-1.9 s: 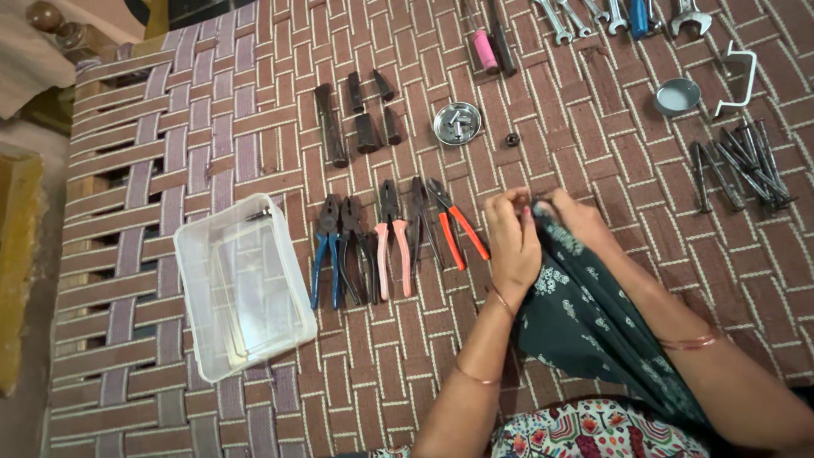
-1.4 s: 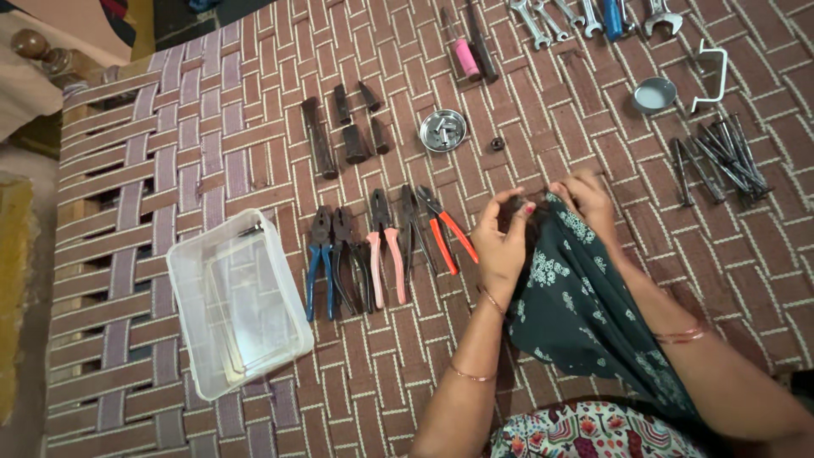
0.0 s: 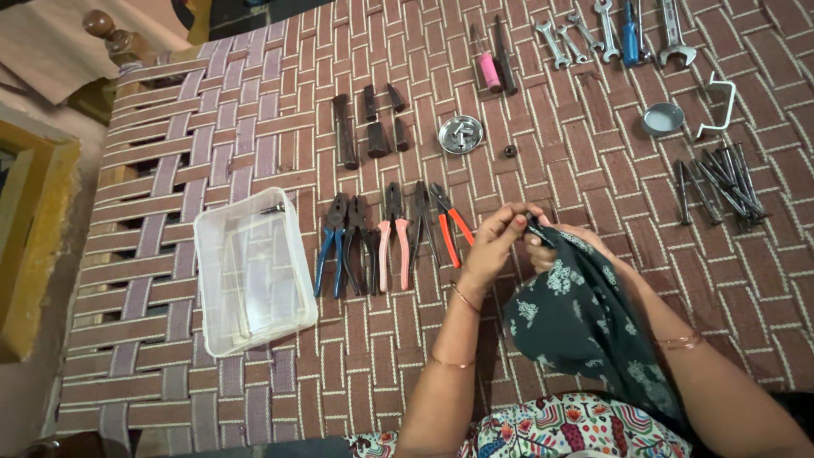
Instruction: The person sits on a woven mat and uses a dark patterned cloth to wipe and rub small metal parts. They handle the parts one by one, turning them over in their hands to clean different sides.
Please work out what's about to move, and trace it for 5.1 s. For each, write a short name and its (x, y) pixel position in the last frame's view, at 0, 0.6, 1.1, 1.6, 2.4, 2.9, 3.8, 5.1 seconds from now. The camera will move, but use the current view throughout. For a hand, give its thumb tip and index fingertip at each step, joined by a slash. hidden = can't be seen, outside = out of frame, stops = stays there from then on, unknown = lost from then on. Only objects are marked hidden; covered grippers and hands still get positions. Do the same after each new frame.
dark green floral cloth: (582, 312) (567, 317) (561, 321) (560, 325) (568, 315) (564, 316) (564, 316) (570, 304)
short dark metal chisel bit: (534, 226) (517, 219) (512, 219) (511, 210) (521, 207) (520, 206) (522, 187) (540, 161)
small dark metal nut: (509, 151) (509, 151) (509, 151) (509, 151) (509, 151) (509, 151) (509, 151) (508, 215)
left hand: (521, 217)/(533, 211) (511, 213)/(520, 207) (500, 207)/(508, 201) (498, 205)/(510, 197) (504, 206)/(511, 192) (500, 203)/(505, 194) (515, 204)/(509, 192) (505, 217)/(511, 209)
right hand: (543, 221)/(527, 240) (524, 225)/(525, 239) (519, 226)/(517, 240) (519, 233)/(521, 245) (542, 214)/(536, 238) (539, 217)/(543, 231) (531, 224)/(533, 220) (556, 205)/(556, 198)

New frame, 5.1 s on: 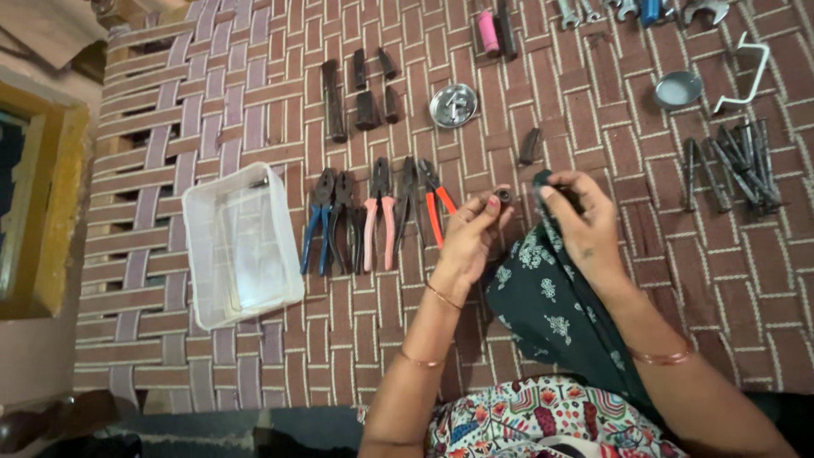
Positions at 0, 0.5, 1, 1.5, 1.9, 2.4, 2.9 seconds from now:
dark green floral cloth: (553, 299) (542, 322) (539, 317) (552, 309) (547, 315) (544, 314) (541, 294)
left hand: (495, 202)/(503, 192) (496, 222)/(499, 213) (495, 222)/(495, 210) (494, 226)/(501, 207) (495, 226)/(496, 210) (498, 228)/(493, 210) (476, 209)/(491, 218)
right hand: (545, 193)/(546, 185) (508, 232)/(508, 214) (501, 230)/(511, 221) (520, 222)/(507, 218) (516, 228)/(512, 218) (515, 226)/(508, 218) (530, 206)/(515, 200)

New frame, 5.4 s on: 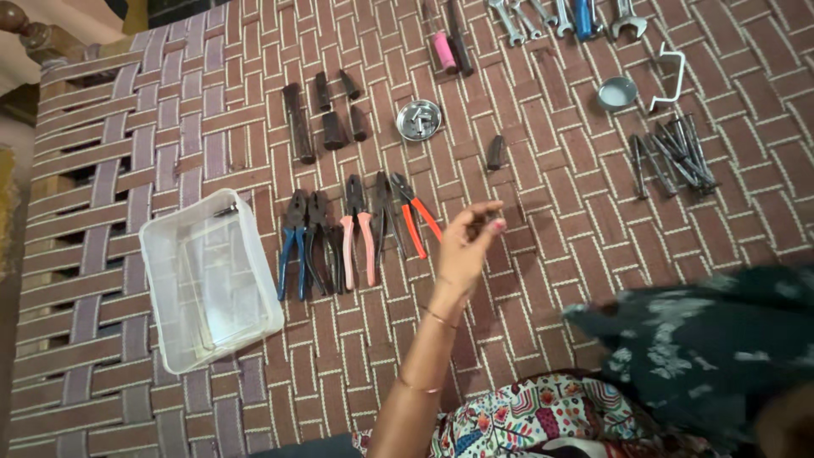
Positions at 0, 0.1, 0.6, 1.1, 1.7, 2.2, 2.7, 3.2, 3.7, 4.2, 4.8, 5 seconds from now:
dark green floral cloth: (693, 341) (677, 290) (629, 271) (621, 280) (584, 300) (587, 290) (586, 295) (583, 298) (585, 300) (585, 301) (585, 308) (585, 309)
small dark metal nut: (490, 219) (508, 213) (520, 207) (505, 198) (506, 198) (497, 193) (504, 194) (506, 200) (506, 201) (510, 200) (514, 199) (517, 206)
left hand: (500, 225)/(497, 208) (518, 220)/(509, 202) (529, 215)/(520, 200) (498, 202)/(505, 190) (505, 209)/(502, 189) (492, 199)/(496, 195) (501, 205)/(499, 192) (502, 208)/(503, 187) (501, 208)/(501, 199) (491, 200)/(493, 195) (500, 204)/(505, 187) (511, 208)/(512, 196)
right hand: (759, 103)/(764, 98) (729, 96)/(735, 91) (634, 96)/(634, 90) (629, 111)/(632, 103) (517, 200)/(521, 190) (509, 204)/(510, 189) (515, 201)/(513, 192) (519, 200)/(512, 199) (514, 206)/(504, 193) (510, 211)/(505, 196) (524, 205)/(523, 192) (525, 210)/(526, 204)

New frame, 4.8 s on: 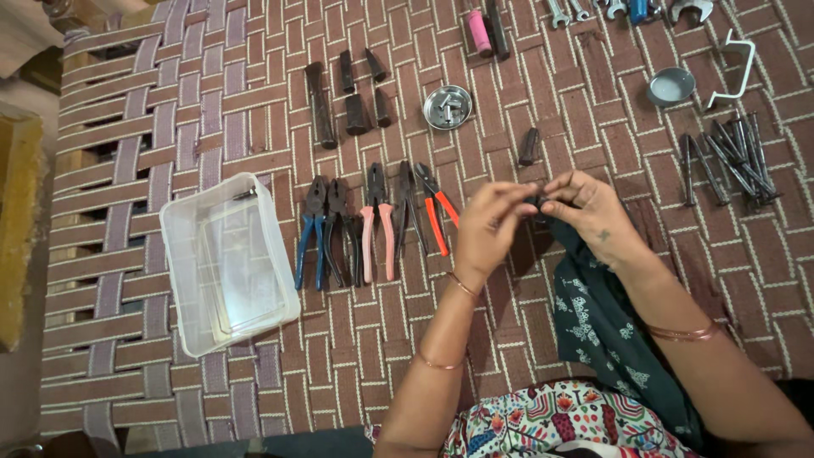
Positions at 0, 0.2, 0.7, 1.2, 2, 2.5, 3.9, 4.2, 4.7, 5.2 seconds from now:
dark green floral cloth: (605, 318) (606, 319) (608, 315) (608, 314) (607, 315) (610, 318) (605, 300) (601, 302) (594, 302) (571, 309)
small dark metal nut: (535, 201) (538, 208) (528, 204) (533, 200) (522, 204) (481, 183) hidden hidden hidden hidden
left hand: (520, 207)/(526, 190) (531, 211)/(533, 198) (520, 204)/(524, 192) (521, 204)/(523, 197) (527, 214)/(535, 191) (487, 191)/(486, 173) (500, 197)/(511, 190) (538, 216)/(525, 214) (496, 203)/(506, 197) (465, 202)/(484, 199)
right hand: (545, 206)/(545, 193) (546, 212)/(547, 205) (539, 202)/(529, 201) (556, 185)/(535, 199) (538, 204)/(532, 204) (555, 190)/(556, 184) (578, 186)/(570, 187) (563, 204)/(549, 210) (567, 205)/(548, 201) (503, 212)/(495, 199)

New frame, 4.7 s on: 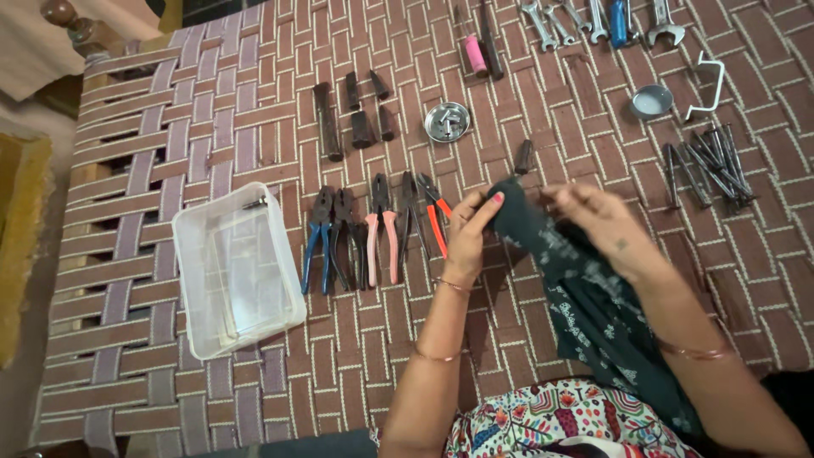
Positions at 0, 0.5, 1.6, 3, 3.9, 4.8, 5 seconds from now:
dark green floral cloth: (591, 290) (570, 297) (574, 295) stops
left hand: (497, 198)/(506, 193) (467, 196)/(485, 194) (519, 199)/(495, 151) (496, 194)/(495, 196) (516, 194)/(507, 175) (510, 196)/(502, 178) (513, 201)/(506, 180)
right hand: (564, 197)/(545, 195) (504, 202)/(496, 192) (529, 185)/(505, 184) (514, 203)/(511, 197) (524, 187)/(513, 176) (513, 184)/(505, 182) (516, 180)/(513, 185)

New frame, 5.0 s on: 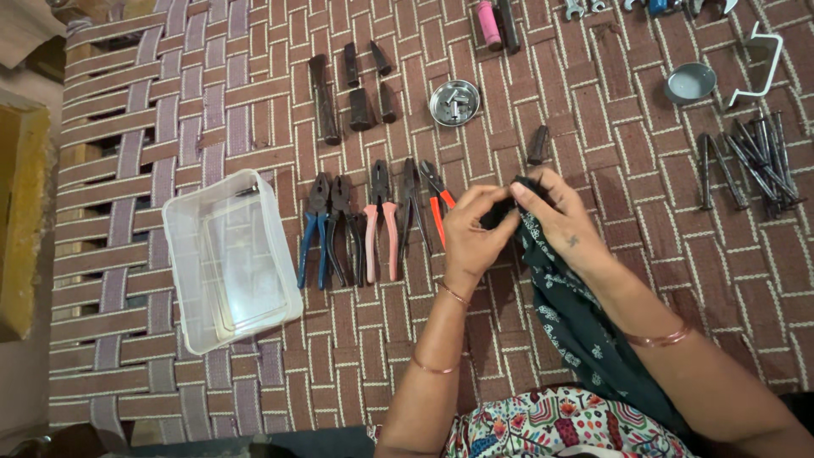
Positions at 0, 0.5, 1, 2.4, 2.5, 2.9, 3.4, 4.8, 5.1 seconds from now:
dark green floral cloth: (575, 309) (573, 309) (573, 312) (577, 316) (573, 312) (566, 292) (563, 284) (567, 292) (565, 295)
left hand: (516, 211)/(509, 189) (517, 208)/(506, 188) (515, 208)/(506, 188) (531, 214)/(520, 188) (530, 211)/(520, 182) (513, 197)/(511, 160) (514, 196)/(509, 162) (497, 205)/(505, 192) (458, 197)/(465, 183)
right hand: (519, 188)/(516, 192) (524, 186)/(518, 193) (519, 193)/(517, 196) (535, 181)/(520, 192) (540, 173)/(521, 188) (522, 184)/(512, 197) (520, 188)/(507, 190) (528, 181)/(515, 174) (535, 179)/(526, 171)

